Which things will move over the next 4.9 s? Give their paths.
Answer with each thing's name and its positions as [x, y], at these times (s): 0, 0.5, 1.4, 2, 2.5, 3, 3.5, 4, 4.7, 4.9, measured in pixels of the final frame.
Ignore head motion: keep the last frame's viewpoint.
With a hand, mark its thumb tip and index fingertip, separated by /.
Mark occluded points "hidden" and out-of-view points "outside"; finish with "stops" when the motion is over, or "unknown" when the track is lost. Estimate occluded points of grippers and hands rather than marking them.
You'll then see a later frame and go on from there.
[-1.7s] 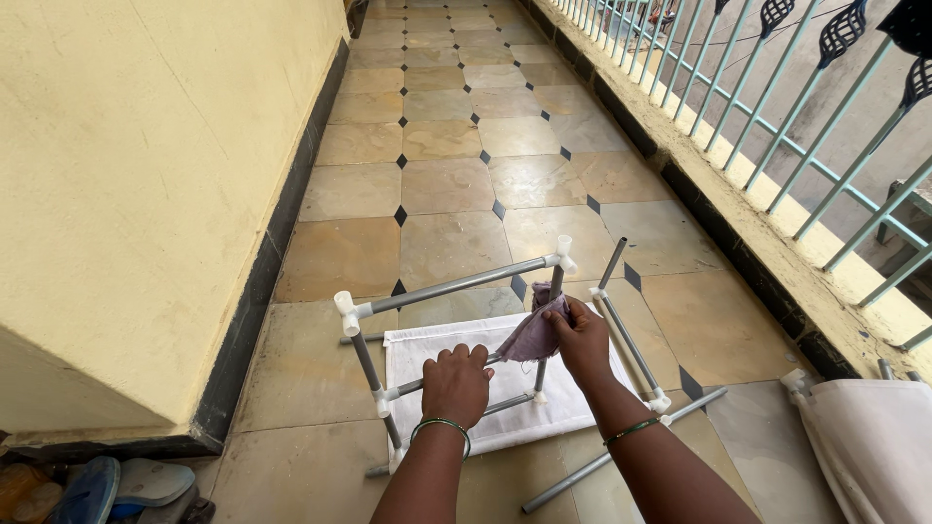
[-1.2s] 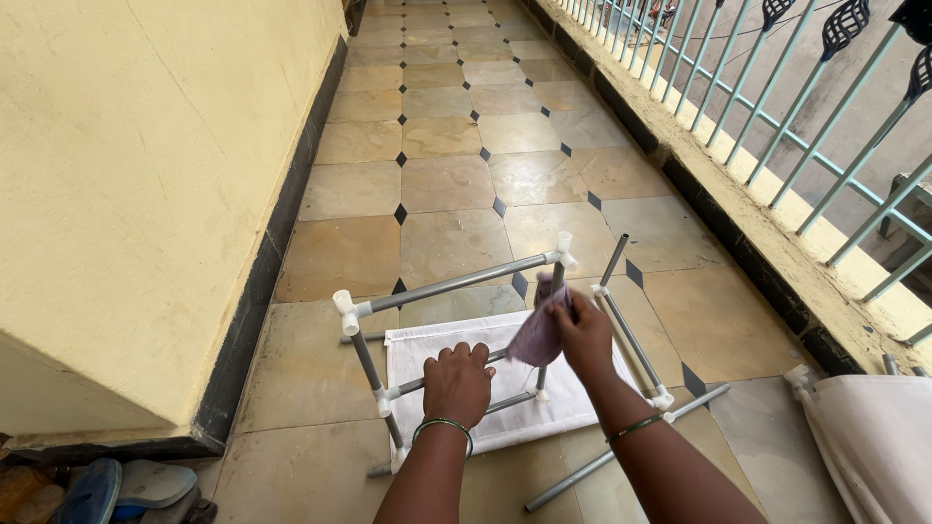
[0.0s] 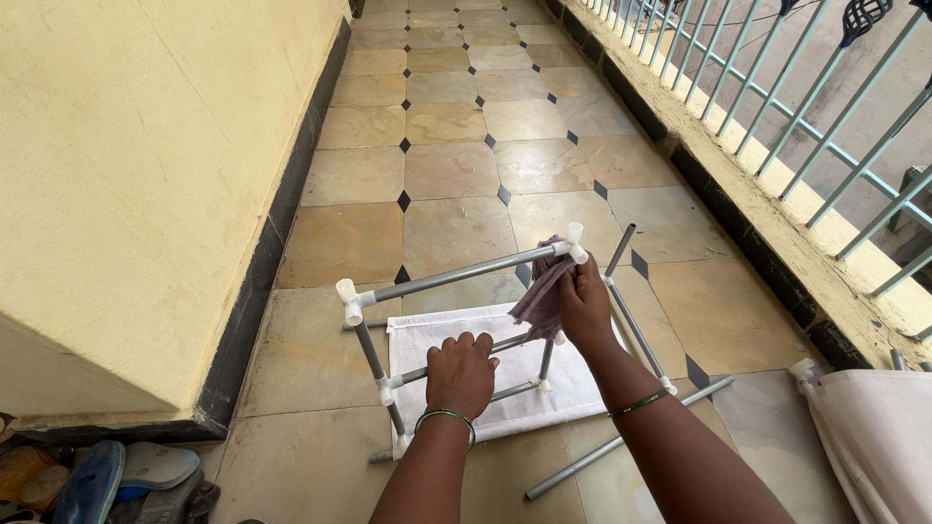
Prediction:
purple cleaning cloth: [545, 293] [542, 315] [549, 323] [450, 277] [481, 268] [467, 271] [433, 276] [505, 266] [525, 259] [438, 278]
grey pipe rack frame with white connectors and fabric shelf: [472, 355] [472, 355] [475, 362] [463, 370] stops
left hand: [496, 361]/[484, 353] [496, 361]/[484, 353] [412, 285]/[379, 243] [369, 281]/[376, 291] stops
right hand: [562, 269]/[559, 251] [555, 296]/[553, 284] [566, 304]/[564, 299] [471, 291]/[454, 261] [441, 300]/[431, 279] [431, 302]/[422, 282] [408, 318]/[387, 284] [468, 298]/[460, 265] [494, 286]/[486, 261] [431, 317]/[408, 289]

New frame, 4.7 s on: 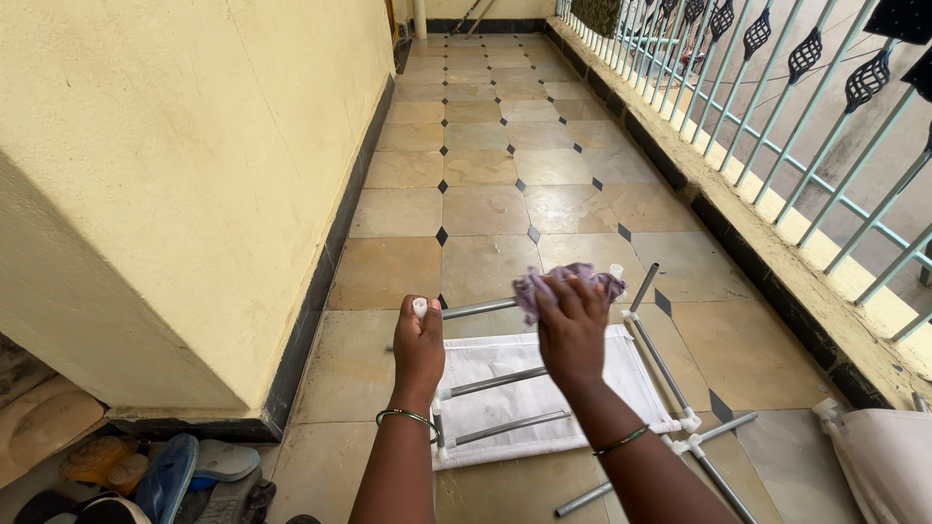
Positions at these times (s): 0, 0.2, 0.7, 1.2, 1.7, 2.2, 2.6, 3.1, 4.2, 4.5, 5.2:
purple cleaning cloth: [568, 285] [495, 298] [562, 285] [535, 288] [488, 297] [519, 290] [506, 303] [550, 291] [525, 300] [495, 308] [495, 307]
right hand: [541, 307]/[535, 286] [487, 332]/[470, 306] [544, 311]/[532, 294] [522, 318]/[505, 301] [467, 327]/[454, 303] [495, 327]/[488, 296] [457, 319]/[459, 299] [508, 314]/[507, 293] [483, 325]/[486, 299] [464, 339]/[455, 304] [458, 336]/[454, 307]

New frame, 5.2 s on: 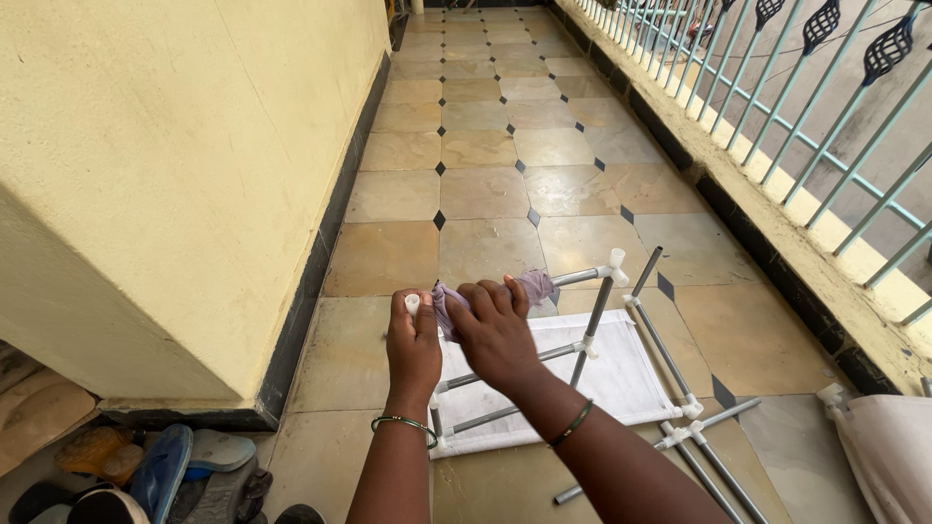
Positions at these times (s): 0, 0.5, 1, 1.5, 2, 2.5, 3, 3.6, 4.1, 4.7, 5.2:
purple cleaning cloth: [492, 295] [524, 287] [554, 280] [719, 335] [616, 368] [631, 355] [622, 366] [636, 343] [631, 350] [651, 378] [637, 372]
grey pipe rack frame with white connectors and fabric shelf: [510, 367] [511, 366] [514, 367] [530, 380] [550, 391] [535, 388] stops
left hand: [425, 296]/[426, 299] [428, 295]/[427, 300] [430, 299]/[429, 304] [434, 318]/[419, 300] [636, 328]/[622, 306] [616, 321]/[625, 304] [611, 324]/[628, 303] [613, 324]/[629, 303] [610, 320]/[626, 297] [619, 347]/[639, 287] [619, 346]/[643, 277]
right hand: [454, 326]/[449, 297] [486, 315]/[484, 283] [545, 294]/[528, 285] [753, 317]/[762, 302] [630, 333]/[624, 308] [636, 336]/[648, 322] [636, 322]/[650, 326] [648, 320]/[651, 313] [640, 326]/[642, 305] [636, 323]/[633, 318] [635, 322]/[638, 326]

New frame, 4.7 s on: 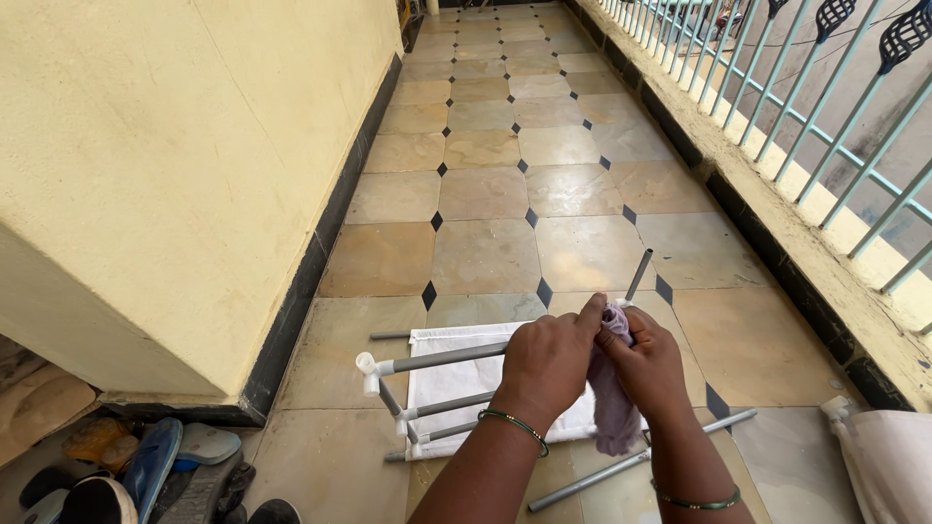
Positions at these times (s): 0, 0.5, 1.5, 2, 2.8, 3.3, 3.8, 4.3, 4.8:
purple cleaning cloth: [612, 386] [599, 379] [589, 333] [588, 339] [597, 344] [580, 373] [589, 364] [595, 332] [601, 333]
left hand: [576, 353]/[597, 293] [574, 352]/[598, 282] [565, 320]/[569, 307] [562, 327]/[568, 311] [569, 325]/[576, 306] [565, 333]/[580, 293] [565, 331]/[581, 285] [570, 336]/[582, 289] [576, 337]/[583, 296]
right hand: [597, 330]/[596, 324] [598, 329]/[603, 333] [605, 334]/[609, 311] [597, 340]/[591, 321] [633, 334]/[621, 296] [587, 343]/[584, 327] [597, 347]/[595, 327] [596, 341]/[605, 318] [607, 323]/[611, 312]

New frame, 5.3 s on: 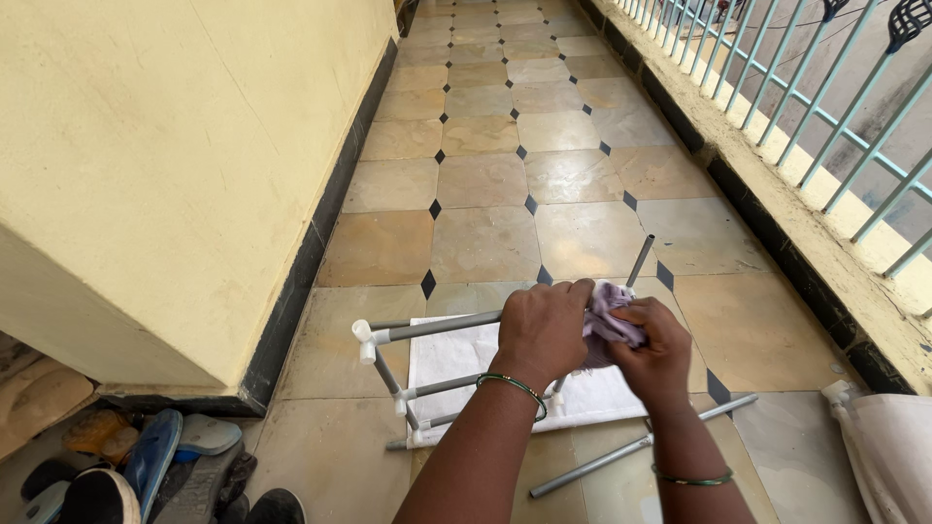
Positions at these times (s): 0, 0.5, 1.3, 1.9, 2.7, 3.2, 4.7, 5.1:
purple cleaning cloth: [609, 320] [622, 334] [602, 297] [596, 308] [579, 354] [568, 357] [550, 366] [601, 376]
grey pipe rack frame with white connectors and fabric shelf: [486, 377] [486, 377] [483, 375] [483, 374] [483, 369] [481, 370] [485, 357] [483, 359]
left hand: [576, 331]/[582, 295] [569, 326]/[580, 246] [573, 313]/[578, 242] [570, 307]/[576, 271] [561, 304]/[565, 276] [563, 307]/[566, 283] [491, 376]/[497, 355] [490, 380]/[498, 358]
right hand: [615, 332]/[623, 316] [598, 301]/[598, 283] [598, 285]/[597, 280] [599, 319]/[597, 297] [595, 324]/[594, 316] [573, 353]/[571, 350] [567, 351]/[575, 346] [618, 357]/[610, 353]

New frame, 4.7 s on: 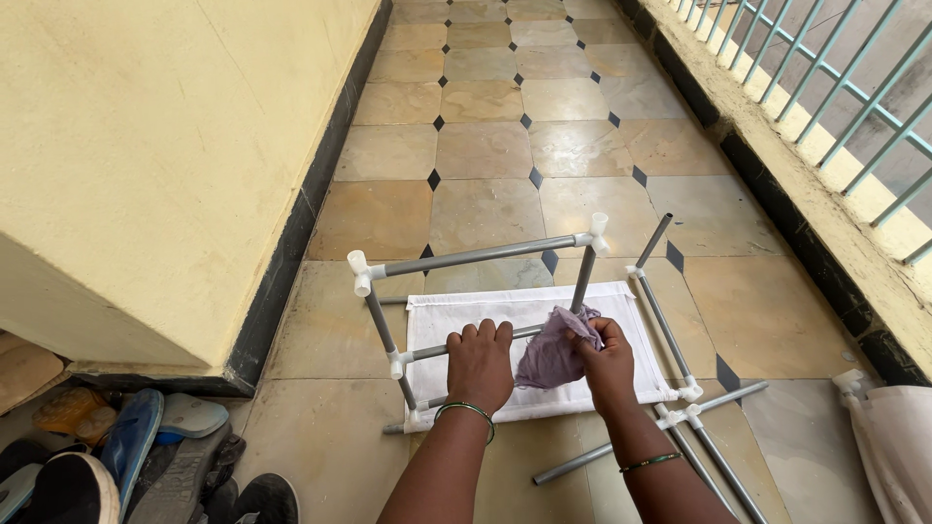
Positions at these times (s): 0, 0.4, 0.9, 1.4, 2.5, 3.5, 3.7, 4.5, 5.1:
purple cleaning cloth: [555, 349] [607, 361] [568, 353] [554, 366] [560, 348] [563, 354] [580, 354] [580, 342] [587, 334]
right hand: [573, 334]/[582, 329] [626, 341]/[617, 336] [577, 329]/[582, 332] [569, 329]/[583, 335] [568, 363]/[574, 354] [568, 343]/[582, 341] [588, 341]/[598, 340] [593, 333]/[596, 319] [561, 332]/[587, 326]

